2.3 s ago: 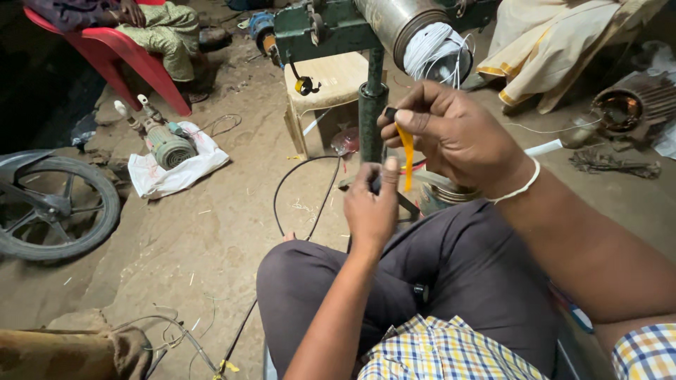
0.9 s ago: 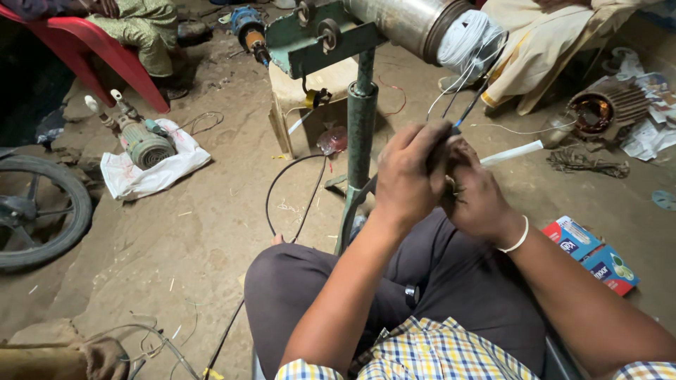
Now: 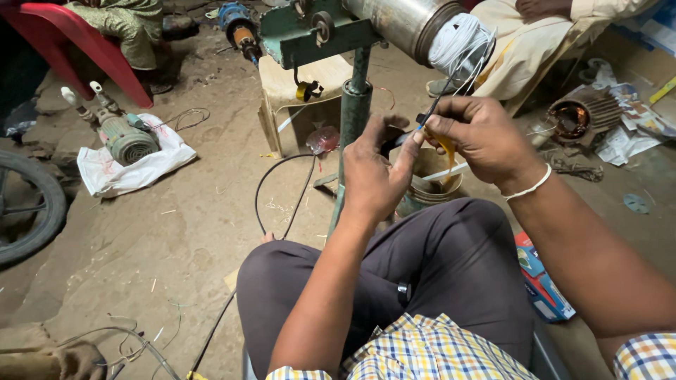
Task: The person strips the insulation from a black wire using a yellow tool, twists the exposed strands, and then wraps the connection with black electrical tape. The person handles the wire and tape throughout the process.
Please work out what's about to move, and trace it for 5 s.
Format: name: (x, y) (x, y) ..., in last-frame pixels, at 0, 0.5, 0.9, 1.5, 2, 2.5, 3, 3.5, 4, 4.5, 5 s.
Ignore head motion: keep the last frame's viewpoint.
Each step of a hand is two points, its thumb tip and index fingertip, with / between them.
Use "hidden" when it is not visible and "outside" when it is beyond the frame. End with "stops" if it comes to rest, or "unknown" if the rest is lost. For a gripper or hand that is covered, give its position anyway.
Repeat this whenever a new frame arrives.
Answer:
black cable with spliced wire ends: (407, 137) (403, 140) (402, 141) (405, 143) (412, 142) (403, 140) (392, 140) (394, 136) (394, 133) (401, 138) (400, 137)
strip of black electrical tape: (423, 119) (418, 130) (418, 133) (411, 124) (409, 125) (397, 129) (401, 129) (404, 130) (407, 130) (422, 130) (435, 142)
yellow tape backing strip: (447, 149) (438, 152) (436, 157) (407, 113) (458, 127) (441, 134) (407, 146) (409, 148) (448, 124) (440, 133) (457, 154)
left hand: (417, 134)/(402, 121) (414, 143)/(407, 121) (412, 141)/(408, 129) (415, 149)/(414, 135) (416, 149)/(416, 127) (408, 141)/(402, 128) (398, 136)/(393, 127) (401, 138)/(400, 125) (400, 137)/(400, 123) (411, 140)/(407, 127) (411, 139)/(405, 126)
right hand: (433, 122)/(427, 122) (428, 134)/(422, 132) (425, 135)/(419, 130) (415, 112)/(420, 108) (405, 112)/(418, 113) (398, 115)/(406, 126) (430, 161)/(429, 138) (466, 122)/(470, 104) (412, 138)/(423, 119) (430, 135)/(437, 128) (454, 151)/(453, 160)

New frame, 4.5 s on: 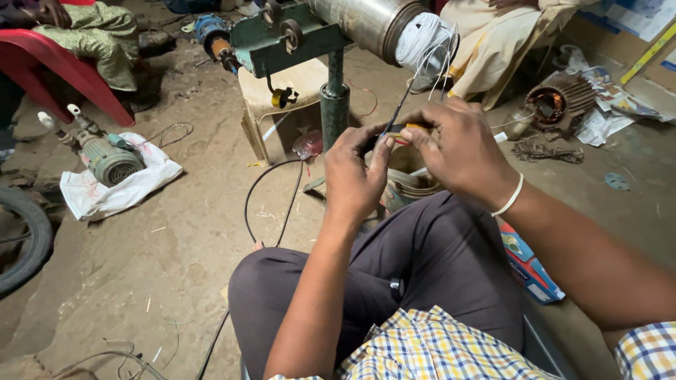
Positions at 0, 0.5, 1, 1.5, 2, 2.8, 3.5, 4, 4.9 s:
black cable with spliced wire ends: (378, 138) (377, 137) (376, 138) (373, 132) (393, 136) (365, 121) (382, 138) (373, 132) (384, 134)
strip of black electrical tape: (398, 129) (412, 140) (375, 122) (384, 128) (393, 134) (373, 117) (402, 136) (381, 123) hidden
yellow tape backing strip: (416, 130) (434, 150) (371, 113) (370, 119) (368, 125) (375, 145) (420, 121) (387, 114) (369, 106)
left hand: (388, 139)/(383, 127) (388, 138)/(381, 126) (383, 147)/(376, 131) (376, 136)/(369, 123) (392, 140)/(392, 128) (364, 128)/(366, 117) (384, 141)/(382, 131) (376, 140)/(372, 126) (380, 155)/(384, 119)
right hand: (406, 133)/(413, 125) (430, 147)/(431, 156) (375, 116)/(383, 126) (426, 79)/(408, 75) (388, 165)/(380, 137) (421, 74)/(409, 84) (411, 141)/(421, 136) (391, 111)/(389, 114) (381, 142)/(377, 117)

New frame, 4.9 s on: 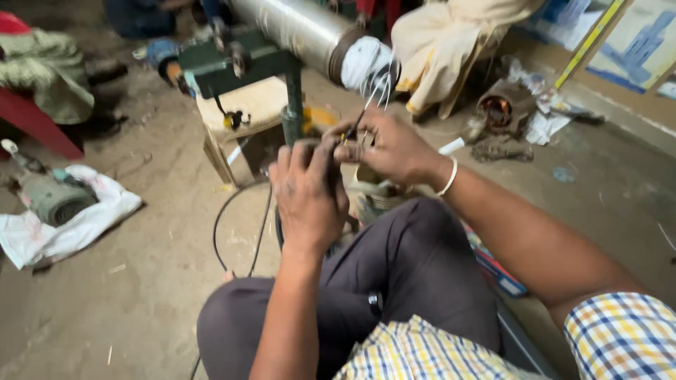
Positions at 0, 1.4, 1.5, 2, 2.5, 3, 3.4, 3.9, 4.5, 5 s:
black cable with spliced wire ends: (336, 146) (313, 140) (314, 137) (326, 142) (344, 150) (345, 151) (347, 151) (339, 150) (337, 146) (334, 143)
strip of black electrical tape: hidden hidden hidden (332, 137) (344, 143) (357, 149) (363, 147) (342, 136) hidden hidden
yellow tape backing strip: (319, 118) (277, 117) (288, 123) (339, 152) (373, 175) (360, 163) (362, 163) (342, 124) (356, 145) (484, 128)
left hand: (335, 167)/(334, 131) (315, 139)/(305, 129) (312, 145)/(304, 127) (322, 150)/(325, 136) (345, 159)/(348, 137) (350, 154)/(353, 139) (349, 158)/(348, 144) (343, 157)/(343, 145) (338, 157)/(334, 137) (330, 146)/(327, 135)
right hand: (335, 154)/(329, 129) (328, 87)/(309, 87) (332, 121)/(325, 100) (337, 129)/(339, 118) (352, 158)/(344, 129) (362, 157)/(373, 146) (382, 156)/(380, 160) (352, 131)/(349, 129) (371, 137)/(379, 157) (469, 144)/(469, 115)

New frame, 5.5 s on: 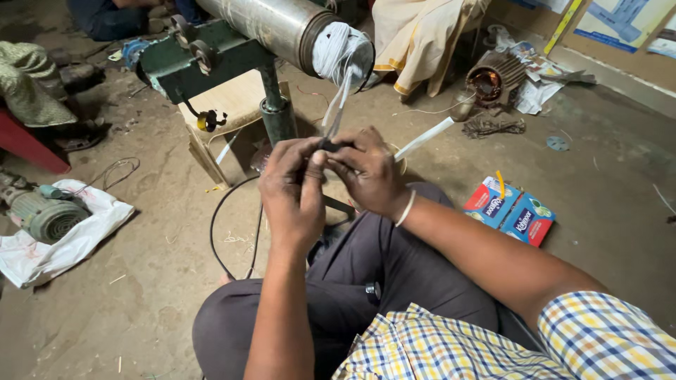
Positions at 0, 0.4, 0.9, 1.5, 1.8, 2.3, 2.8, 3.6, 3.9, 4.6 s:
black cable with spliced wire ends: (320, 148) (320, 154) (324, 159) (321, 156) (318, 152) (325, 151) (338, 157) (332, 161) (339, 154) (330, 156)
strip of black electrical tape: (330, 147) (326, 150) (334, 155) (324, 140) (328, 144) (333, 152) (345, 157) (342, 158) (347, 156) (340, 158)
left hand: (319, 156)/(321, 145) (319, 158)/(321, 147) (321, 166)/(323, 154) (320, 161)/(319, 153) (312, 160)/(310, 142) (322, 159)/(322, 146) (332, 162)/(333, 149) (330, 166)/(330, 155) (335, 162)/(337, 152) (331, 161)/(333, 150)
right hand: (330, 162)/(329, 150) (344, 155)/(333, 132) (340, 161)/(339, 162) (323, 134)/(329, 127) (321, 130)/(338, 128) (364, 117)/(355, 120) (359, 137)/(340, 123) (346, 164)/(345, 161) (348, 166)/(349, 169) (353, 164)/(349, 164)

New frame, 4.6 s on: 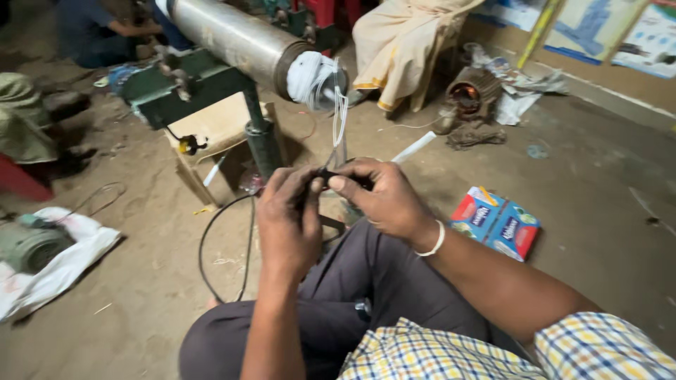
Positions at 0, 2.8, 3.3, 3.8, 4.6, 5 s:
black cable with spliced wire ends: (318, 174) hidden (290, 171) (329, 170) (316, 168) (314, 168)
strip of black electrical tape: (328, 175) hidden (311, 168) hidden hidden (327, 172)
right hand: (341, 181)/(338, 180) (187, 324)/(184, 323) (327, 173)/(324, 175) (322, 152)/(329, 149) (323, 173)/(307, 159) (341, 174)/(340, 182)

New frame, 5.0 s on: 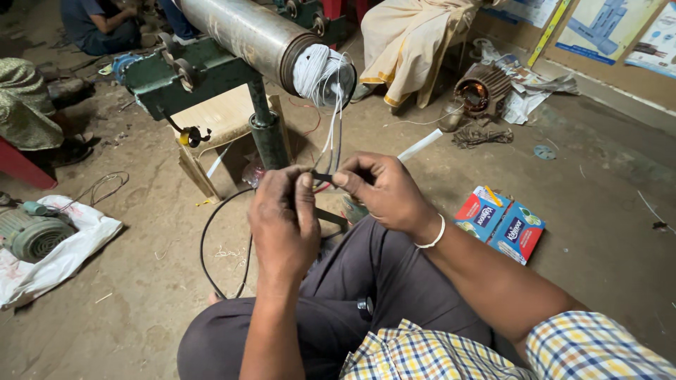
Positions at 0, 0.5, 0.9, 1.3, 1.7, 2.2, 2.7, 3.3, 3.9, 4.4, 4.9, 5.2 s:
strip of black electrical tape: (322, 177) (295, 159) (314, 176) (318, 175) (320, 174) (318, 175) (309, 167) (314, 178) (318, 175) (307, 148) (312, 171) (313, 169)
left hand: (305, 175)/(304, 171) (298, 184)/(298, 164) (304, 185)/(302, 167) (305, 181)/(307, 169) (309, 181)/(312, 172) (304, 179)/(305, 171) (308, 194)/(308, 168) (302, 180)/(304, 172) (292, 179)/(285, 167) (291, 184)/(291, 163) (297, 179)/(300, 169) (299, 178)/(302, 169)
right hand: (336, 179)/(336, 187) (294, 146)/(305, 147) (322, 129)/(319, 134) (312, 163)/(297, 153) (323, 185)/(317, 175) (332, 179)/(329, 182) (307, 156)/(311, 151) (335, 128)/(326, 135) (331, 174)/(331, 182) (310, 122)/(328, 138) (326, 126)/(305, 142) (321, 175)/(318, 178)

